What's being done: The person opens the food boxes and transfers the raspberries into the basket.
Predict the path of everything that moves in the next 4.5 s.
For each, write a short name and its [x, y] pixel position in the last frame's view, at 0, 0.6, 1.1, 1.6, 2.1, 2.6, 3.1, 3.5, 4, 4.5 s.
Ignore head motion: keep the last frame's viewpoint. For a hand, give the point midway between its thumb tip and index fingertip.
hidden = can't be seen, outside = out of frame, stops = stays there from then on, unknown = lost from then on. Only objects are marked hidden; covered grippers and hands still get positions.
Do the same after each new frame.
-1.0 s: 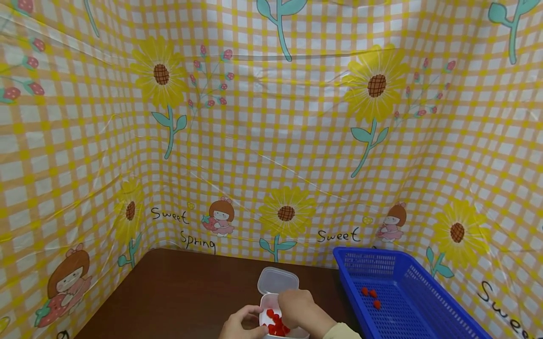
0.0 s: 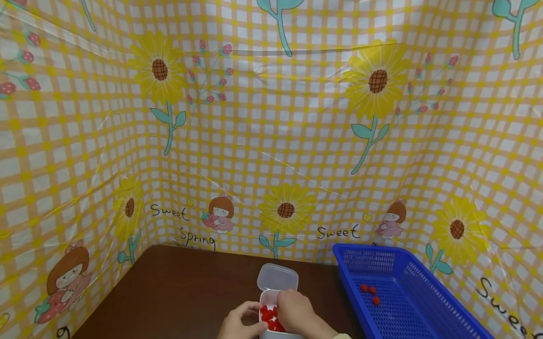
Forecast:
right hand: [293, 307] [285, 308] [283, 309] [279, 309] [279, 311] [279, 310] [280, 311] stops

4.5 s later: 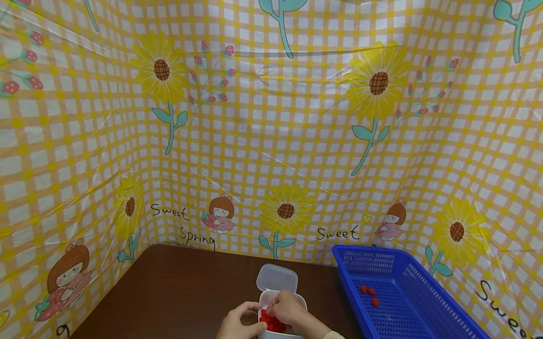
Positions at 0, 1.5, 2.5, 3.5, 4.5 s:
red raspberry: [271, 313] [310, 267] [359, 268] [365, 301] [365, 301]
right hand: [283, 312] [327, 265] [381, 268] unknown

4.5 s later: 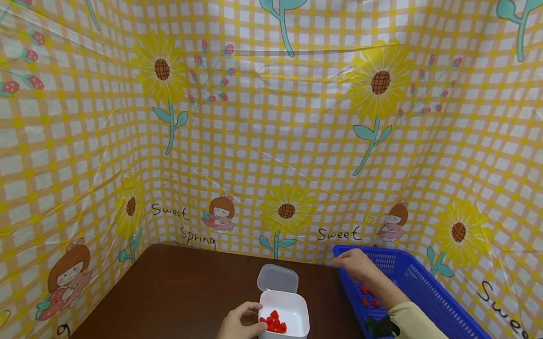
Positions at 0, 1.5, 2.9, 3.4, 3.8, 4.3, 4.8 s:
right hand: [344, 264] [295, 299] unknown

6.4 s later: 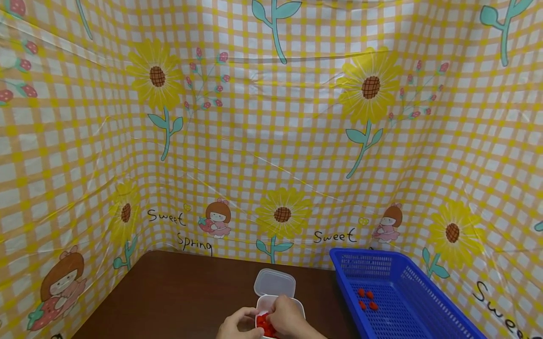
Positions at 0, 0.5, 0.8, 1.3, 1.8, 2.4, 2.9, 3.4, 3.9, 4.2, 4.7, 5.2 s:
red raspberry: hidden hidden hidden [268, 313] [269, 304] [292, 281] [316, 269] [341, 268] [355, 274] [363, 279] [371, 287] [363, 296]

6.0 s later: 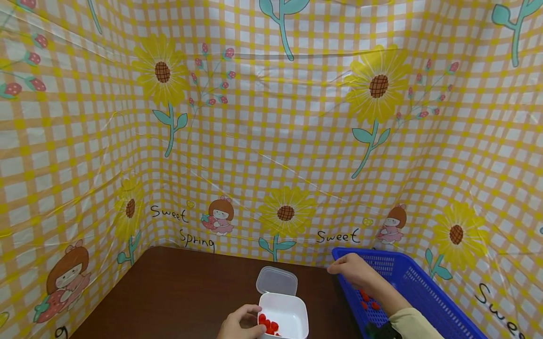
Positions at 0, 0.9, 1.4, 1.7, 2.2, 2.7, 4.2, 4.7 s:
right hand: [341, 267] [304, 291] [289, 299] [283, 306] [279, 311] [278, 314] stops

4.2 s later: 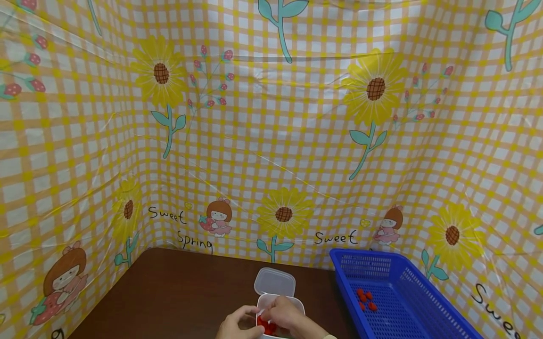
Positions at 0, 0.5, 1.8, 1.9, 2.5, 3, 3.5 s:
red raspberry: [261, 320] [261, 321] [271, 305] [273, 302] [296, 284] [315, 271] [335, 262]
right hand: [277, 319] [277, 318] [286, 304] [288, 300] [309, 281] [328, 269] [348, 260]

